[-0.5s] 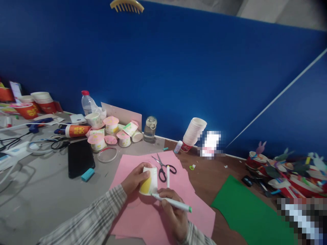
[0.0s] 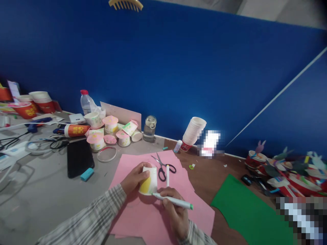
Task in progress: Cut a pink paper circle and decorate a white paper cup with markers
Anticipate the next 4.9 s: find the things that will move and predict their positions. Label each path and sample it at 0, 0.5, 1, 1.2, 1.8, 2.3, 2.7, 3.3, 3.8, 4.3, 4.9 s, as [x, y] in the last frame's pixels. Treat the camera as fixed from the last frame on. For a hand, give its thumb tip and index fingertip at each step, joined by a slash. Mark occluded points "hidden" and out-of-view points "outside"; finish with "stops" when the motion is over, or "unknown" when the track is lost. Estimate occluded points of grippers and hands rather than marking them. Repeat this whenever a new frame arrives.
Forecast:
white marker with green end: [173, 200] [175, 199] [175, 198] [174, 199] [174, 198] [171, 197] [165, 201] [162, 203] [174, 204] stops
left hand: [151, 173]/[151, 168] [151, 173]/[151, 168] [150, 173]/[151, 168] [150, 174]/[151, 168] [150, 174]/[151, 168] [149, 172]/[150, 168] [151, 173]/[153, 168] [154, 178]/[155, 171] [150, 179]/[151, 169] stops
right hand: [164, 197]/[161, 196] [165, 196]/[163, 195] [167, 194]/[164, 194] [166, 196]/[163, 196] [166, 193]/[163, 194] [162, 194]/[162, 183] [162, 197]/[157, 188] [159, 199]/[152, 192] [173, 202]/[161, 196] [164, 201]/[158, 201] [166, 198]/[160, 199]

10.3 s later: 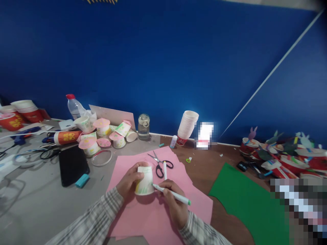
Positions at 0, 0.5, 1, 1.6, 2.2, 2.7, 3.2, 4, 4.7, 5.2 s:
right hand: [164, 188]/[159, 189] [165, 189]/[159, 188] [164, 191]/[158, 192] [167, 192]/[161, 191] [165, 192]/[159, 190] [163, 194]/[157, 192] [162, 194]/[156, 192] [164, 193]/[158, 194] [165, 193]/[159, 192] [162, 195]/[157, 195]

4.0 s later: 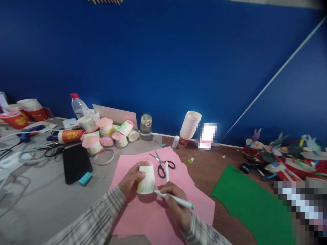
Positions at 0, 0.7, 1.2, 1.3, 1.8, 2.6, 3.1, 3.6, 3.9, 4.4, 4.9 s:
white marker with green end: [174, 199] [174, 198] [173, 200] [172, 199] [172, 199] [173, 199] [178, 191] [175, 190] [174, 191] stops
left hand: [146, 175]/[147, 164] [147, 174]/[147, 165] [147, 175]/[148, 164] [147, 175]/[148, 164] [148, 175]/[148, 165] [146, 175]/[148, 165] [146, 174]/[147, 165] [144, 172]/[145, 161] [143, 172]/[145, 160] stops
right hand: [166, 193]/[161, 194] [167, 193]/[161, 192] [164, 194]/[159, 194] [164, 194]/[159, 194] [163, 194]/[158, 193] [165, 194]/[159, 196] [170, 186]/[166, 186] [173, 185]/[163, 179] [166, 186]/[162, 185] [164, 188]/[161, 186] [165, 189]/[162, 188]

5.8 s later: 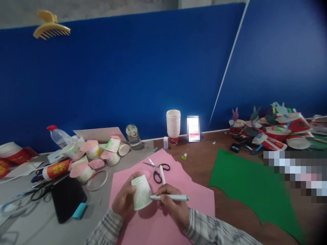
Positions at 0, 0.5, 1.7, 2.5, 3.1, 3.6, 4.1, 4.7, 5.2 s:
white marker with green end: [170, 197] [170, 194] [171, 194] [163, 197] [166, 199] [162, 202] [161, 203] [161, 203] [160, 207]
left hand: [136, 188]/[138, 174] [136, 188]/[137, 172] [135, 187]/[136, 173] [134, 187]/[138, 172] [139, 185]/[144, 176] [137, 180]/[146, 176] [142, 186]/[145, 176] [141, 189]/[144, 175] [143, 186]/[146, 177]
right hand: [161, 197]/[157, 196] [161, 191]/[159, 192] [162, 191]/[159, 191] [156, 203]/[152, 188] [161, 198]/[155, 192] [158, 200]/[150, 200] [157, 200]/[150, 200] [156, 201]/[149, 199] [155, 203]/[152, 208]

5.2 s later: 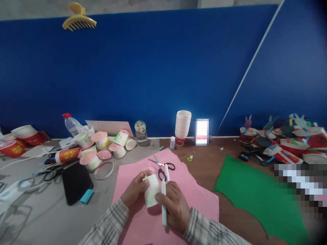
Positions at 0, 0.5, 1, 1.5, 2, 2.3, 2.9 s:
white marker with green end: [164, 203] [178, 204] [175, 196] [174, 199] [176, 199] [175, 200] [171, 206]
right hand: [160, 199]/[156, 203] [170, 202]/[164, 184] [171, 193]/[162, 192] [166, 197]/[160, 196] [168, 195]/[161, 196] [167, 196]/[160, 197] [163, 201]/[157, 204]

